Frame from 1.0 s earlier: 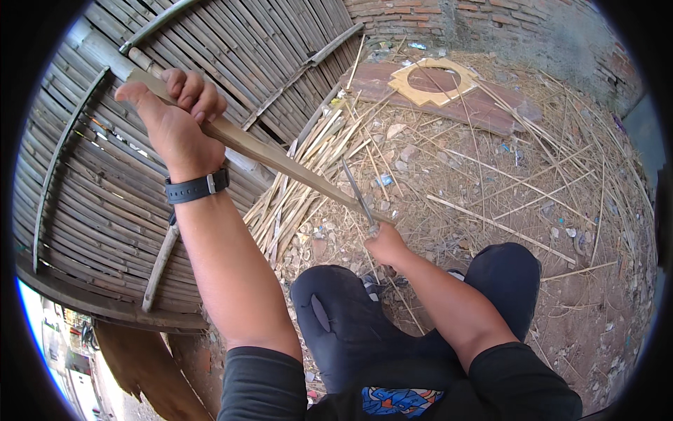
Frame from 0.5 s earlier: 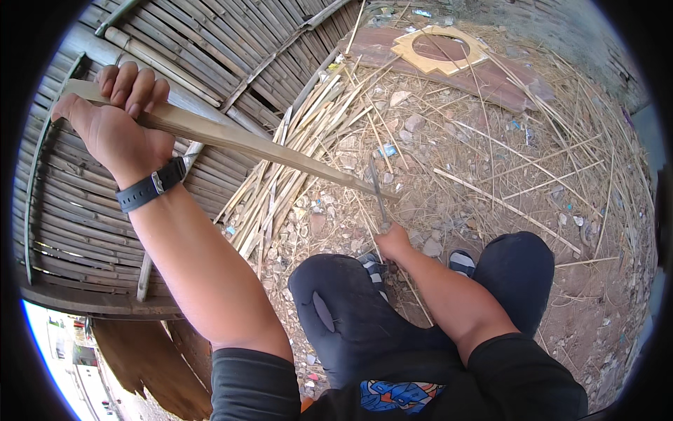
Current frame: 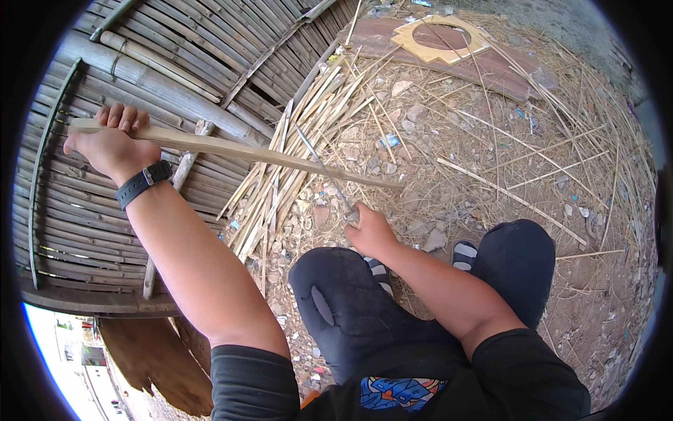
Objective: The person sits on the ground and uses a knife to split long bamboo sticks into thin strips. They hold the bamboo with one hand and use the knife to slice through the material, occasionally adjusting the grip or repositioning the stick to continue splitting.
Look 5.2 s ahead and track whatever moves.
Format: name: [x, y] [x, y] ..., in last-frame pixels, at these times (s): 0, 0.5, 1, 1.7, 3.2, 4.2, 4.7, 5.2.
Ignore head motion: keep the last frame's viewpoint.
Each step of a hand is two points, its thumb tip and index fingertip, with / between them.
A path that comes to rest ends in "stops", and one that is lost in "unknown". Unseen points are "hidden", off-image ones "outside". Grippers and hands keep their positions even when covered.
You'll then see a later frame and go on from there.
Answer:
long bamboo strip: [247, 152] [245, 146] [254, 134] [253, 132] [260, 145] [258, 179] [261, 175] [263, 170]
long knife with wooden handle: [329, 177] [331, 172] [333, 167] [320, 160] [329, 168] [335, 194] [340, 193] [341, 188]
left hand: [69, 141]/[106, 114] [65, 138]/[107, 104] [64, 116]/[112, 84] [66, 108]/[114, 79] [74, 128]/[112, 105] [85, 171]/[111, 159] [81, 166]/[108, 151] [83, 164]/[109, 146]
right hand: [349, 226]/[355, 211] [354, 227]/[361, 211] [352, 221]/[359, 209] [344, 216]/[351, 203] [345, 219]/[351, 210] [359, 234]/[363, 225] [361, 234]/[367, 224] [356, 228]/[363, 220]

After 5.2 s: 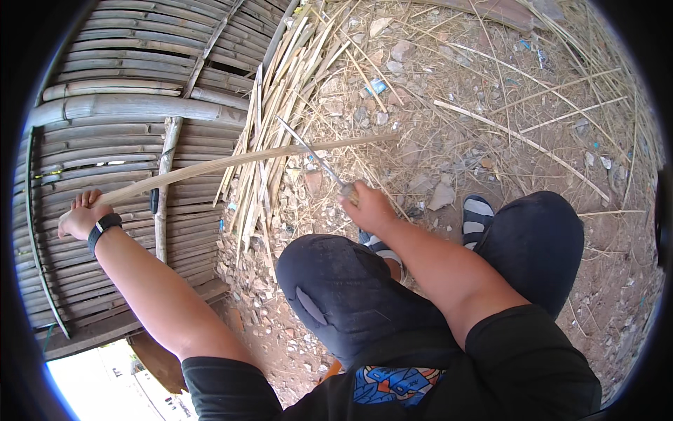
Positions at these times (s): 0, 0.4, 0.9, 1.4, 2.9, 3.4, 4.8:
long bamboo strip: [231, 160] [228, 153] [224, 156] [219, 152] [209, 137] [165, 90] [503, 81]
long knife with wooden handle: [319, 160] [329, 146] [266, 155] [258, 159] [275, 135] [358, 81] hidden
left hand: [61, 233]/[75, 205] [48, 223]/[66, 191] [43, 227]/[59, 196] [38, 229]/[55, 194] unknown
right hand: [343, 202]/[351, 191] [350, 199]/[355, 186] [328, 197]/[326, 183] [325, 201]/[326, 186] [321, 196]/[325, 178] [338, 131]/[350, 127] unknown

